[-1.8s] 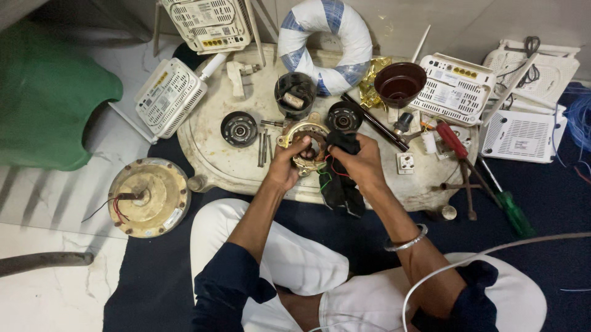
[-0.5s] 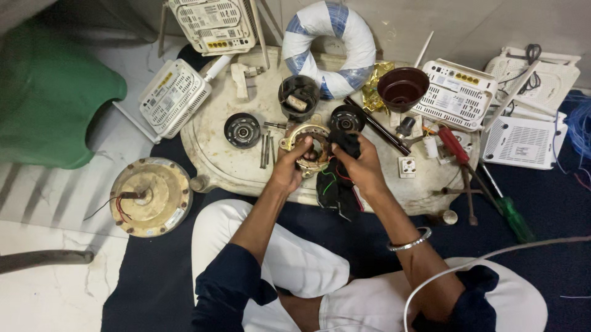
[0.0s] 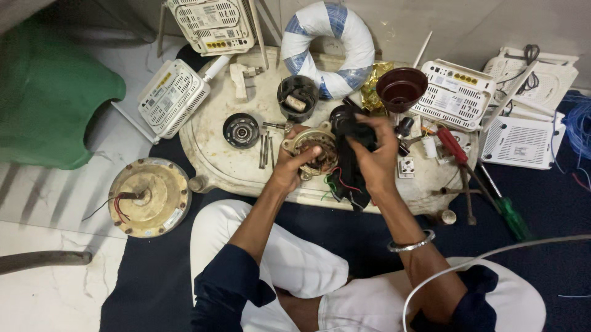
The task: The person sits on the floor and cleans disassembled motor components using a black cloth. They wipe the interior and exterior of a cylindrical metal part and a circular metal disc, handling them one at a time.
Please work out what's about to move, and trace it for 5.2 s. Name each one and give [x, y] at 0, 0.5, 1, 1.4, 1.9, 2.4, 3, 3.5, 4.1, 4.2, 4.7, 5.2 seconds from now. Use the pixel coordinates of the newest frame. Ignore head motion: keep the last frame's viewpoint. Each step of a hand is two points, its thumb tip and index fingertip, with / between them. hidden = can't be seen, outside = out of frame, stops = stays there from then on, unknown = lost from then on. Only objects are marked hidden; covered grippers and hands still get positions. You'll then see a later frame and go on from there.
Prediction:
round metal motor stator with wires: [313, 152] [318, 165] [319, 167] [319, 168] [318, 165] [320, 167] [320, 165] [314, 154] [308, 150] [306, 147] stops
black cloth: [352, 157] [347, 176] [348, 176] [350, 176] [349, 177] [349, 178] [351, 176] [351, 158] [342, 177] [340, 178] [334, 181] [333, 183]
left hand: [319, 149]/[313, 135] [333, 167]/[326, 150] [332, 169]/[327, 152] [334, 172]/[329, 153] [330, 170]/[328, 146] [334, 175]/[331, 149] [334, 172]/[329, 141] [320, 153]/[315, 130] [314, 144]/[308, 132] [309, 144]/[304, 130] [311, 142]/[300, 133] [305, 138]/[301, 131]
right hand: [347, 137]/[359, 123] [345, 150]/[341, 135] [347, 154]/[349, 133] [340, 152]/[347, 141] [345, 153]/[343, 138] [342, 158]/[343, 143] [343, 155]/[344, 137] [359, 131]/[357, 116] [338, 150]/[337, 138] [336, 153]/[336, 140] [338, 159]/[334, 140] [332, 162]/[329, 140]

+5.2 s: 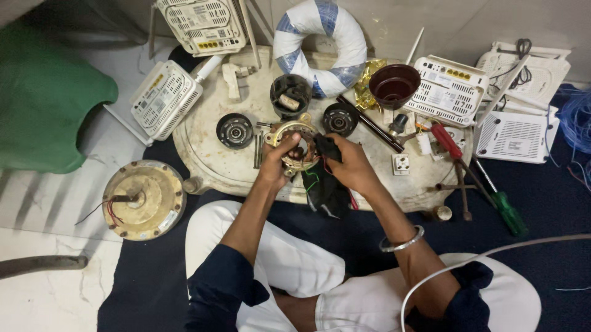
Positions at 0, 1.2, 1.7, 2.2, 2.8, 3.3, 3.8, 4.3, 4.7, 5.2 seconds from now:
round metal motor stator with wires: [296, 146] [288, 135] [288, 138] [289, 136] [287, 138] [287, 139] [288, 139] [285, 136] [288, 136] [289, 139]
black cloth: [327, 181] [320, 162] [319, 166] [318, 173] [313, 171] [313, 172] [312, 174] [307, 177] [310, 175] [314, 173]
left hand: [298, 137]/[293, 129] [275, 124]/[281, 129] [284, 129]/[289, 127] [280, 127]/[285, 127] [277, 127]/[280, 133] [281, 128]/[283, 134] [283, 131]/[285, 133] [279, 127]/[289, 124] [282, 127]/[286, 127] [287, 128]/[288, 128]
right hand: [326, 160]/[322, 138] [315, 150]/[319, 135] [331, 157]/[320, 139] [315, 163]/[315, 148] [322, 163]/[311, 139] [330, 162]/[315, 141] [326, 164]/[314, 145] [316, 178]/[295, 163] [325, 164]/[303, 156] [332, 158]/[314, 146]

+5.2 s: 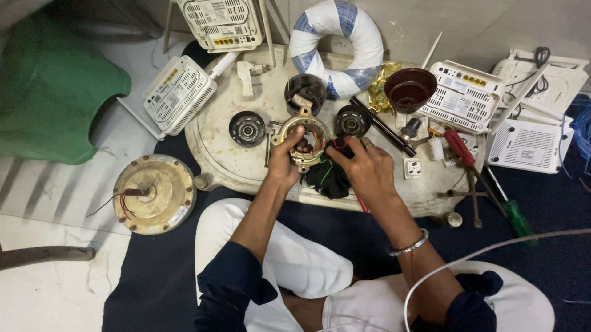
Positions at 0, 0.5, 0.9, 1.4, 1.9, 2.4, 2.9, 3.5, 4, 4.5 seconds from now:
round metal motor stator with wires: [303, 139] [302, 140] [303, 138] [309, 139] [314, 151] [314, 146] [315, 150] [313, 151] [308, 148] [313, 148]
black cloth: [328, 174] [325, 176] [323, 176] [354, 151] [339, 143] [334, 153] [344, 158] [332, 160] [342, 155] [350, 166]
left hand: [302, 128]/[303, 128] [299, 130]/[301, 129] [299, 128]/[304, 126] [281, 121]/[298, 131] [318, 134]/[326, 126] [307, 127]/[313, 125] [309, 128]/[315, 124] [314, 132]/[321, 128] [303, 124]/[307, 128] [302, 127]/[308, 124]
right hand: [346, 159]/[329, 147] [342, 168]/[325, 152] [329, 175]/[319, 160] [375, 123]/[379, 118] [340, 161]/[321, 141] [347, 163]/[329, 138] [343, 147]/[354, 132] [341, 164]/[325, 142] [331, 172]/[312, 160] [366, 150]/[354, 130]

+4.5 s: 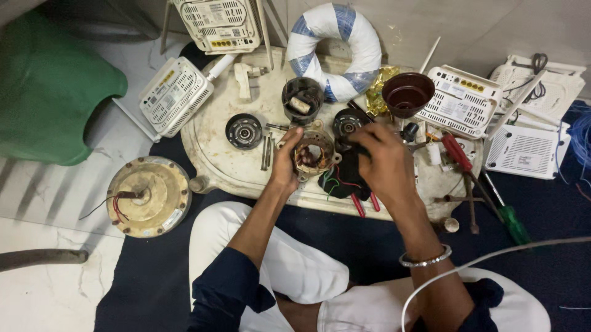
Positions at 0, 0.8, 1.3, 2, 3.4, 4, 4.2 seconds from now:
round metal motor stator with wires: [311, 153] [302, 143] [303, 152] [315, 147] [321, 142] [312, 151] [310, 153]
black cloth: [348, 172] [337, 168] [340, 148] [346, 169] [340, 176] [351, 163] [341, 160]
left hand: [300, 132]/[307, 129] [274, 123]/[292, 124] [293, 128]/[308, 122] [283, 128]/[307, 125] [294, 125]/[335, 135] [283, 125]/[322, 131] [283, 124]/[322, 128]
right hand: [365, 156]/[352, 136] [338, 161]/[335, 147] [321, 170]/[304, 148] [362, 149]/[353, 135] [336, 158]/[344, 149] [360, 134]/[378, 130] [343, 143]/[350, 127]

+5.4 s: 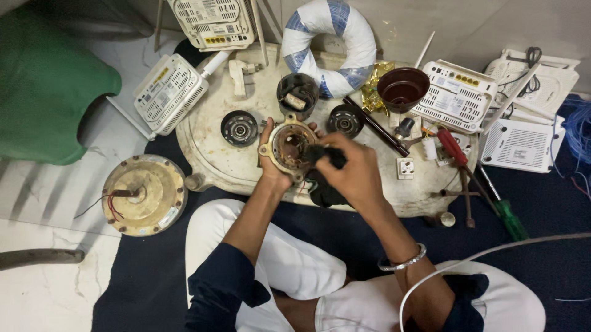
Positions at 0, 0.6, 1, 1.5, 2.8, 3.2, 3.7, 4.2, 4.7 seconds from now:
round metal motor stator with wires: [292, 147] [287, 157] [296, 152] [298, 161] [299, 159] [297, 163] [295, 158] [292, 155] [282, 149]
black cloth: [325, 177] [308, 156] [313, 179] [320, 160] [330, 178] [319, 166] [327, 174] [323, 174] [315, 175]
left hand: [266, 120]/[303, 119] [283, 127]/[309, 128] [286, 130]/[312, 125] [290, 134]/[307, 134] [281, 132]/[304, 134] [284, 133]/[300, 132] [280, 130]/[296, 132] [273, 129]/[294, 129] [258, 127]/[280, 123]
right hand: [324, 158]/[323, 144] [311, 176]/[289, 154] [326, 162]/[321, 146] [331, 149]/[316, 130] [348, 147]/[336, 138] [330, 160]/[304, 143] [332, 162]/[315, 140] [332, 159]/[316, 141] [323, 171]/[314, 153]

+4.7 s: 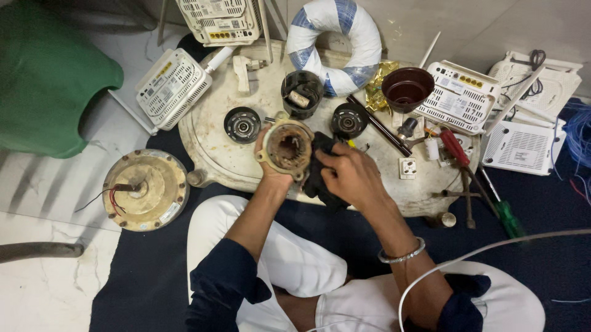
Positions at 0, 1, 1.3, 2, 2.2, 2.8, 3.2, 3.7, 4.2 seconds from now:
round metal motor stator with wires: [287, 147] [286, 144] [290, 145] [297, 145] [303, 145] [296, 142] [294, 144] [281, 141] [286, 146]
black cloth: [319, 173] [307, 172] [316, 179] [305, 186] [297, 190] [300, 181] [310, 175] [323, 179] [318, 179]
left hand: [263, 125]/[285, 121] [264, 128]/[281, 121] [266, 128]/[286, 121] [277, 131]/[296, 132] [283, 130]/[301, 133] [259, 132]/[289, 124] [263, 135]/[290, 126] [255, 135]/[276, 118] [262, 130]/[282, 122]
right hand: [328, 169]/[319, 152] [310, 178]/[310, 162] [301, 190]/[304, 177] [291, 186]/[290, 166] [293, 187]/[285, 160] [301, 191]/[286, 175] [312, 187]/[295, 181] [334, 163]/[325, 160] [335, 168]/[321, 169]

